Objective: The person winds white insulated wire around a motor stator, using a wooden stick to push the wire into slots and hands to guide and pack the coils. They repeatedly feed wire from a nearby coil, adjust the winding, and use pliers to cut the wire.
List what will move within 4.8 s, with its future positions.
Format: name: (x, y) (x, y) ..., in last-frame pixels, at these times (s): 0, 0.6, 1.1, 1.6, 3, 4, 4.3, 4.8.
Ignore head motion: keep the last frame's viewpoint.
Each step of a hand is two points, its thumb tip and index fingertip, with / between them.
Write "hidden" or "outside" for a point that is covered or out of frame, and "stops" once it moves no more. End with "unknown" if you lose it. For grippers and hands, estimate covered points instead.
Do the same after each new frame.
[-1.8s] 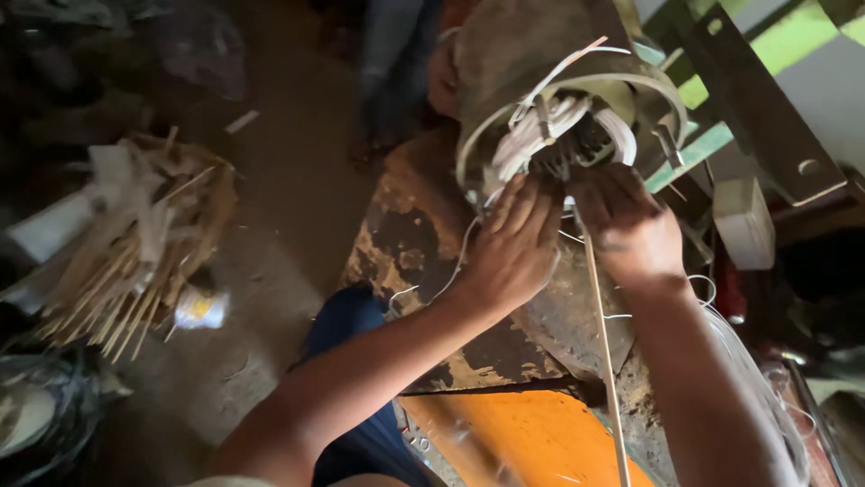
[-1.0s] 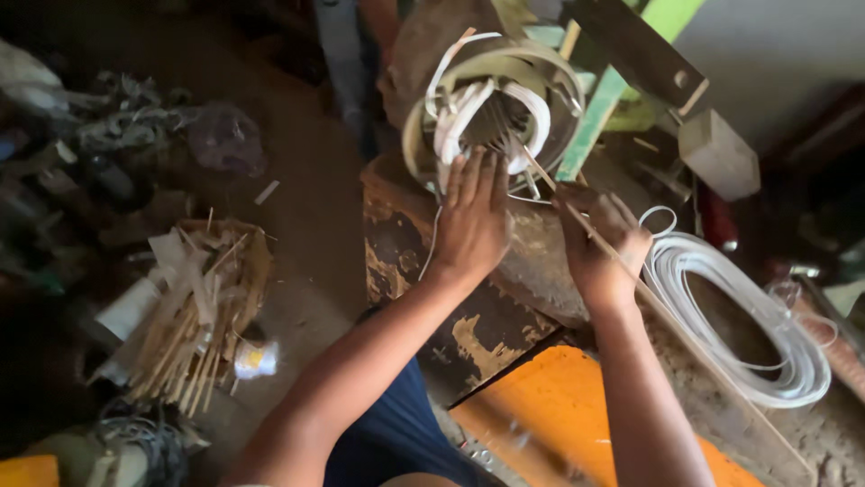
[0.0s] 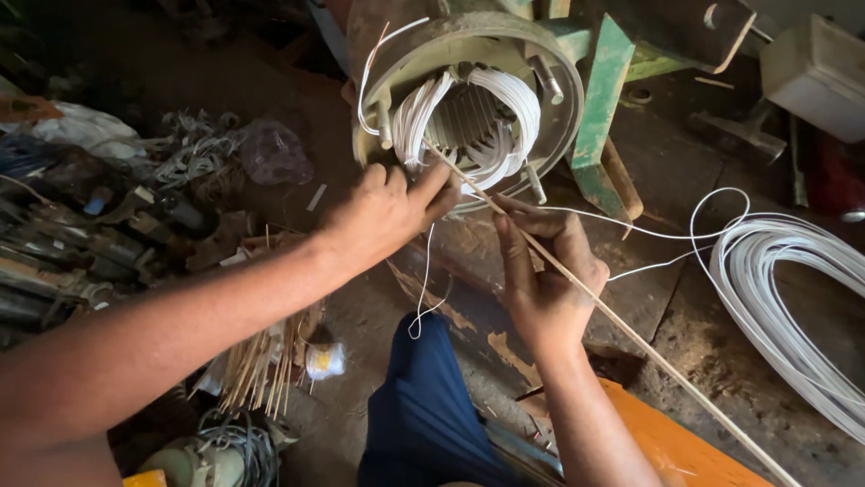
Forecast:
thin wooden stick: (615, 322) (567, 331) (503, 353) (521, 358) (480, 344) (467, 329) (463, 323) (452, 327)
left hand: (409, 203)/(450, 177) (409, 206)/(444, 173) (391, 245)/(406, 239) (377, 181)/(368, 167) (367, 118)/(374, 75) (364, 122)/(370, 84) (361, 122)/(371, 87) (352, 118)/(355, 93)
right hand: (504, 221)/(522, 229) (488, 225)/(498, 223) (467, 249)/(463, 246) (465, 240)/(470, 224) (431, 189)/(430, 152) (430, 192)/(431, 165) (436, 225)/(440, 212) (431, 199)/(431, 179)

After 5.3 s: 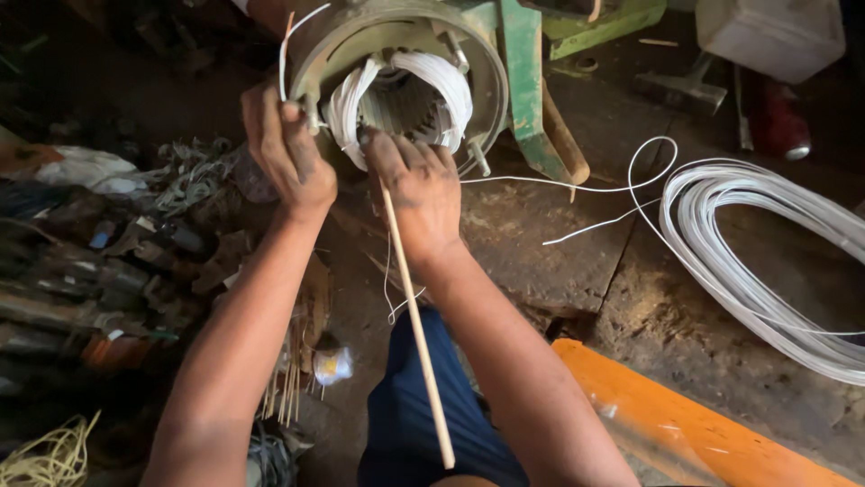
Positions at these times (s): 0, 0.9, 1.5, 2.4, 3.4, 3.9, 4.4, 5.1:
thin wooden stick: (411, 300) (534, 339) outside (792, 156) stops
left hand: (291, 111)/(294, 92) (298, 139)/(276, 96) (443, 178)/(449, 130) (435, 189)/(429, 153) (436, 193)/(424, 162) (432, 219)/(421, 155) (356, 213)/(353, 205) (441, 206)/(430, 154)
right hand: (379, 173)/(376, 139) (418, 204)/(417, 199) outside (451, 170)/(437, 131) (445, 161)/(434, 131) (459, 213)/(436, 148) (484, 259)/(472, 233) (484, 284)/(474, 249)

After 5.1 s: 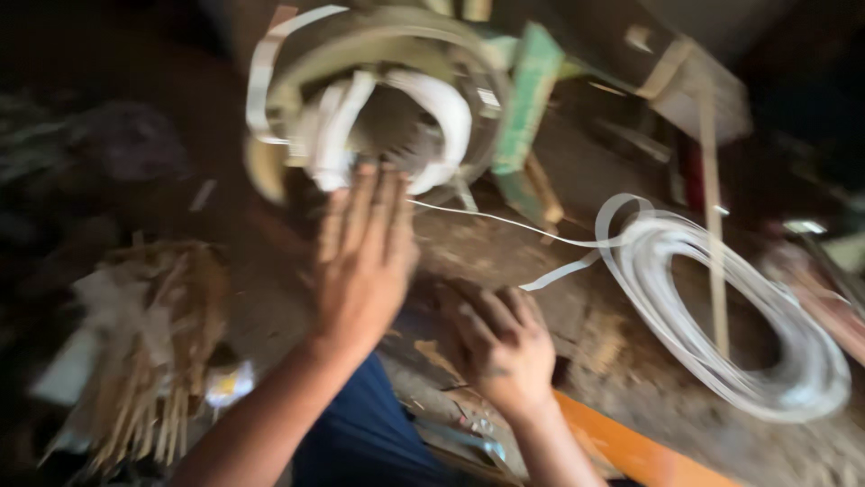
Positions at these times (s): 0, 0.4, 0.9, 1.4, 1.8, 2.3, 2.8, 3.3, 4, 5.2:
thin wooden stick: (714, 223) (714, 223) (785, 210) stops
white wire coil: (730, 314) (730, 314) (730, 314) (723, 298) (770, 382) (591, 398) (631, 415) (615, 398) (612, 386) (628, 393)
white wire coil: hidden hidden hidden hidden (740, 348) (670, 321) stops
left hand: (402, 233)/(396, 178) (431, 246)/(425, 196) (632, 293)/(625, 239) (575, 396)/(568, 371) outside (710, 406)/(785, 426) (693, 426)/(692, 409) (671, 400)/(695, 396) (692, 424)/(712, 422) outside
right hand: (448, 322)/(442, 286) (638, 331)/(645, 332) outside (825, 307)/(828, 310) outside (725, 479)/(696, 438) (725, 459)/(723, 441) (733, 483)/(695, 478) (735, 486)/(688, 453) outside

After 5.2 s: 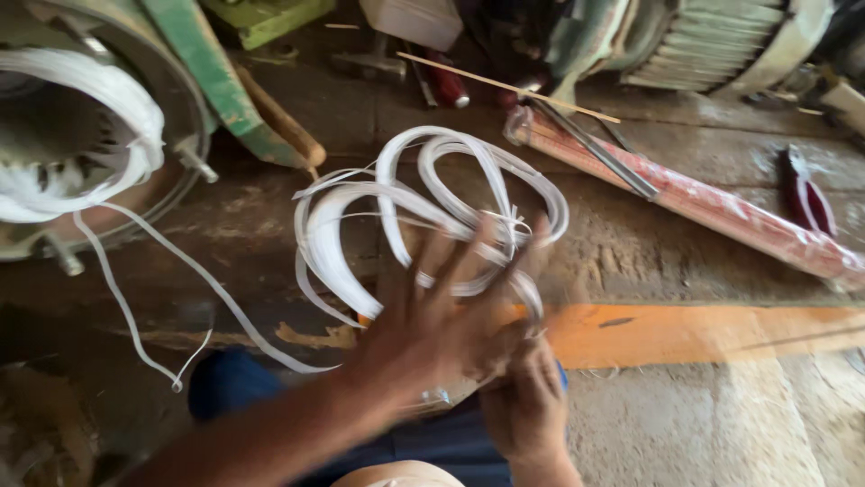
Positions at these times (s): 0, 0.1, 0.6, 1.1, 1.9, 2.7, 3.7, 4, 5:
white wire coil: (419, 277) (451, 288) (427, 387) (400, 420) (349, 425) (322, 408) (262, 421) (265, 420) (267, 394)
left hand: (505, 324)/(573, 308) (501, 469)/(540, 436) (274, 428)/(328, 391) outside/(368, 421) (308, 430)/(341, 428) (259, 386)/(292, 395) (161, 431)/(249, 384) (168, 449)/(245, 390) (172, 443)/(166, 304)
right hand: (537, 347)/(513, 332) (572, 357)/(546, 342) (555, 383)/(541, 395) (503, 382)/(487, 395) (209, 458)/(209, 429) (258, 411)/(217, 398) (270, 346)/(249, 332) (263, 338)/(256, 322) (429, 367)/(423, 329)

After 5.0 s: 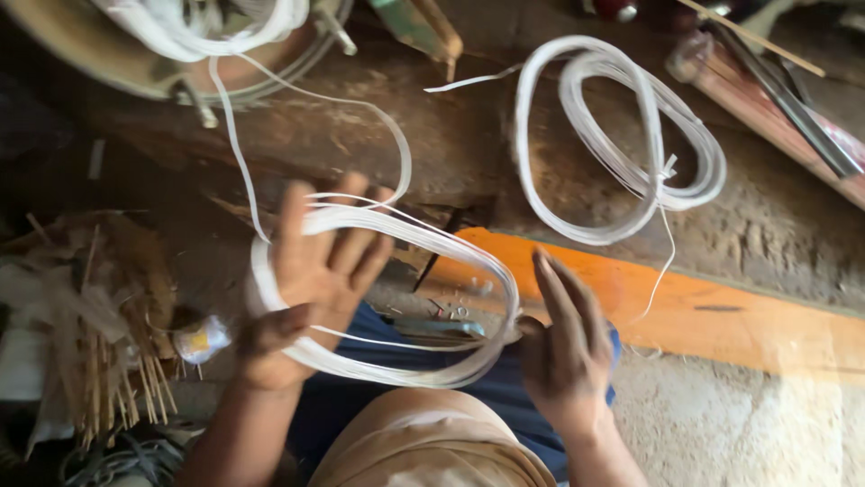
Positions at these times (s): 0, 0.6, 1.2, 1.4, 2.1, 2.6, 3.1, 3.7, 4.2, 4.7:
white wire coil: (385, 295) (371, 298) (411, 284) (436, 291) (389, 306) (373, 269) (340, 234) (376, 243) (388, 246) (351, 220)
left hand: (306, 321)/(301, 180) (279, 325)/(256, 184) (326, 321)/(318, 201) (318, 322)/(345, 304) (295, 304)/(347, 327) (300, 264)/(339, 248) (239, 210)/(298, 89) (302, 225)/(326, 131) (272, 222)/(341, 144) (227, 155)/(318, 105)
right hand: (540, 308)/(547, 267) (563, 300)/(565, 294) (562, 302)/(565, 275) (572, 305)/(579, 273) (380, 269)/(343, 218) (392, 200)/(396, 197) (387, 315)/(417, 163) (455, 293)/(453, 230) (424, 320)/(425, 307) (414, 211)/(363, 154)

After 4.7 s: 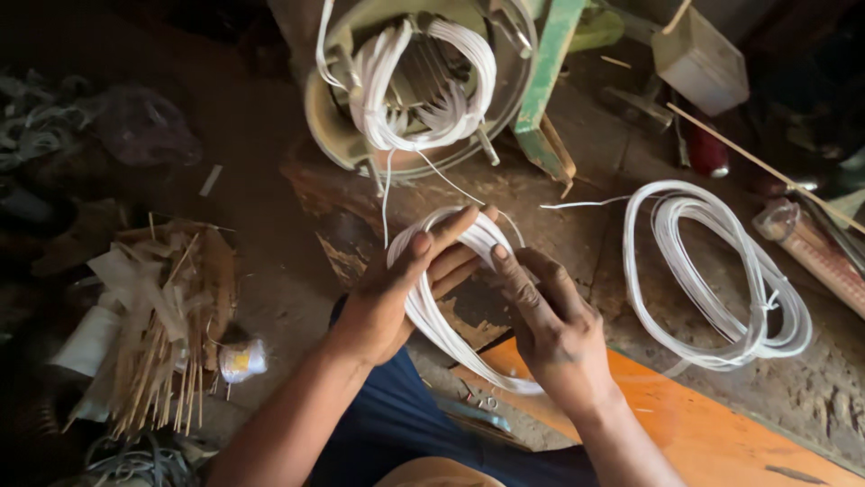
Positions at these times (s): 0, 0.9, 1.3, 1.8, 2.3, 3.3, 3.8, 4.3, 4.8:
white wire coil: (473, 300) (471, 269) (478, 282) (469, 292) (479, 307) (472, 266) (480, 256) stops
left hand: (415, 234)/(469, 205) (402, 175)/(465, 152) (405, 217)/(468, 195) (393, 226)/(441, 227) (391, 255)/(445, 251) (414, 207)/(469, 173) (419, 192)/(462, 166) (431, 171)/(478, 146) (427, 180)/(477, 158)
right hand: (517, 303)/(496, 250) (501, 252)/(493, 203) (504, 254)/(517, 229) (485, 295)/(485, 288) (510, 237)/(516, 238) (509, 230)/(520, 238) (502, 206)/(505, 208) (517, 219)/(507, 199) (517, 219)/(511, 201)

